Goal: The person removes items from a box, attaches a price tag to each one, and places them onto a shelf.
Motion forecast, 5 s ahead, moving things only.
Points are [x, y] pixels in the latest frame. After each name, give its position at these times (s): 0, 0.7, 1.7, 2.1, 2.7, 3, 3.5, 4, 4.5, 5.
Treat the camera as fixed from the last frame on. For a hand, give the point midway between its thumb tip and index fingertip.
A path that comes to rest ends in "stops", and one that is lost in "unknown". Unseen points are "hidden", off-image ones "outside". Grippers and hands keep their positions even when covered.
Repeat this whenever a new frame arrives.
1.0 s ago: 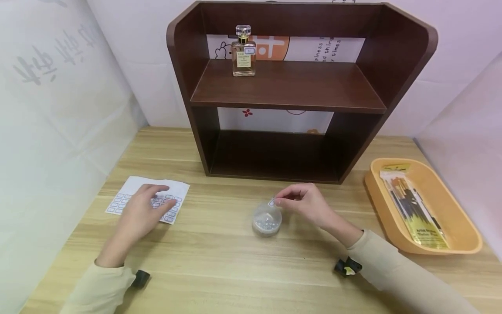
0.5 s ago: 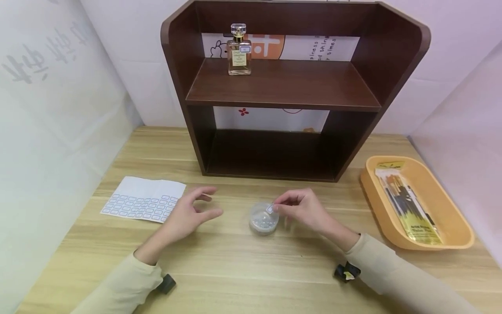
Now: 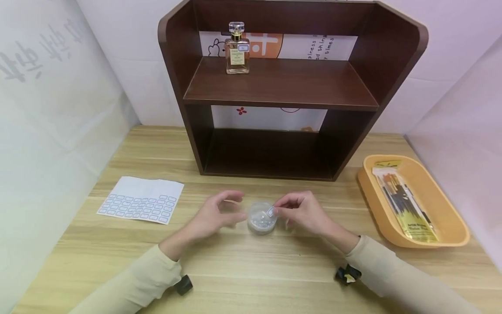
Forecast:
left hand: [249, 205] [263, 210] [263, 211] [263, 211] [263, 211] [263, 211] [265, 214] stops
right hand: [279, 212] [278, 214] [276, 212] [275, 212] [278, 207] [283, 202] [312, 181] [359, 153] [399, 110] [393, 92]

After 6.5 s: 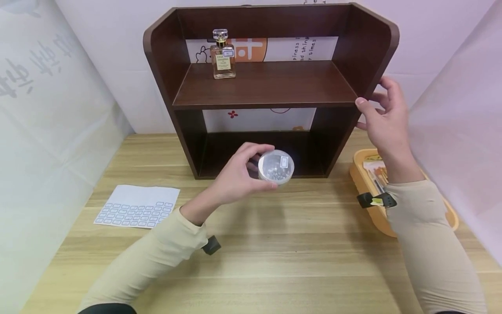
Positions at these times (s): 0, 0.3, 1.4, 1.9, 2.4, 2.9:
small white price sticker: [284, 162] [289, 142] [307, 67] [304, 56] [298, 52] hidden
clear round jar of pins: [276, 167] [281, 149] [298, 81] [297, 68] [292, 64] hidden
left hand: [281, 168] [285, 148] [303, 73] [303, 60] [298, 54] unknown

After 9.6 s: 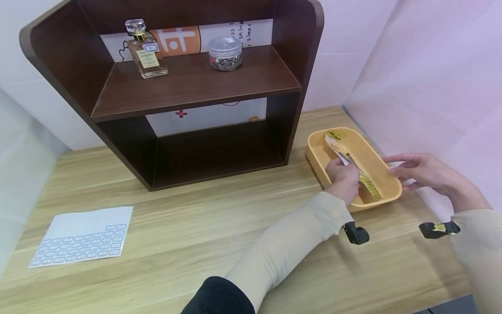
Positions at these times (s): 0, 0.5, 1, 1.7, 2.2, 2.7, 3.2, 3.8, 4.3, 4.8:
yellow pack of paintbrushes: [351, 163] [353, 162] [354, 161] [354, 156] [355, 161] [350, 169] [342, 178] [318, 195] [291, 204] [264, 212]

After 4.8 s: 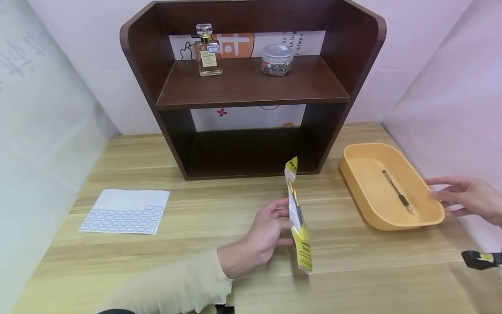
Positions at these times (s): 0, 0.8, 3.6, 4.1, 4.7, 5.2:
yellow pack of paintbrushes: [297, 215] [265, 222] [250, 227] stops
left hand: [298, 213] [265, 219] [220, 225] [194, 212] [142, 199] [119, 199]
right hand: [432, 189] [431, 189] [425, 179] [397, 164] [332, 158] [282, 159]

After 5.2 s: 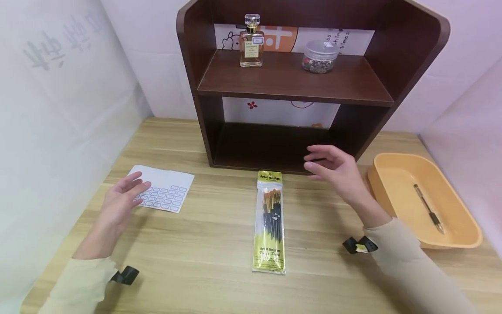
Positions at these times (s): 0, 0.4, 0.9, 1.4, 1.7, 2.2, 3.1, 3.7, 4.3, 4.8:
white sheet of price labels: [158, 188] [158, 188] [158, 188] [153, 189] [153, 188] [155, 187] [177, 183] [195, 199] [199, 199] [204, 196]
left hand: [151, 177] [152, 181] [167, 186] [171, 192] [173, 193] [174, 193] [180, 185] [192, 189] [193, 182] [199, 181]
right hand: [312, 158] [278, 160] [246, 161] [224, 167] [216, 168] [207, 171] [199, 171] [200, 178] [208, 174] [210, 172]

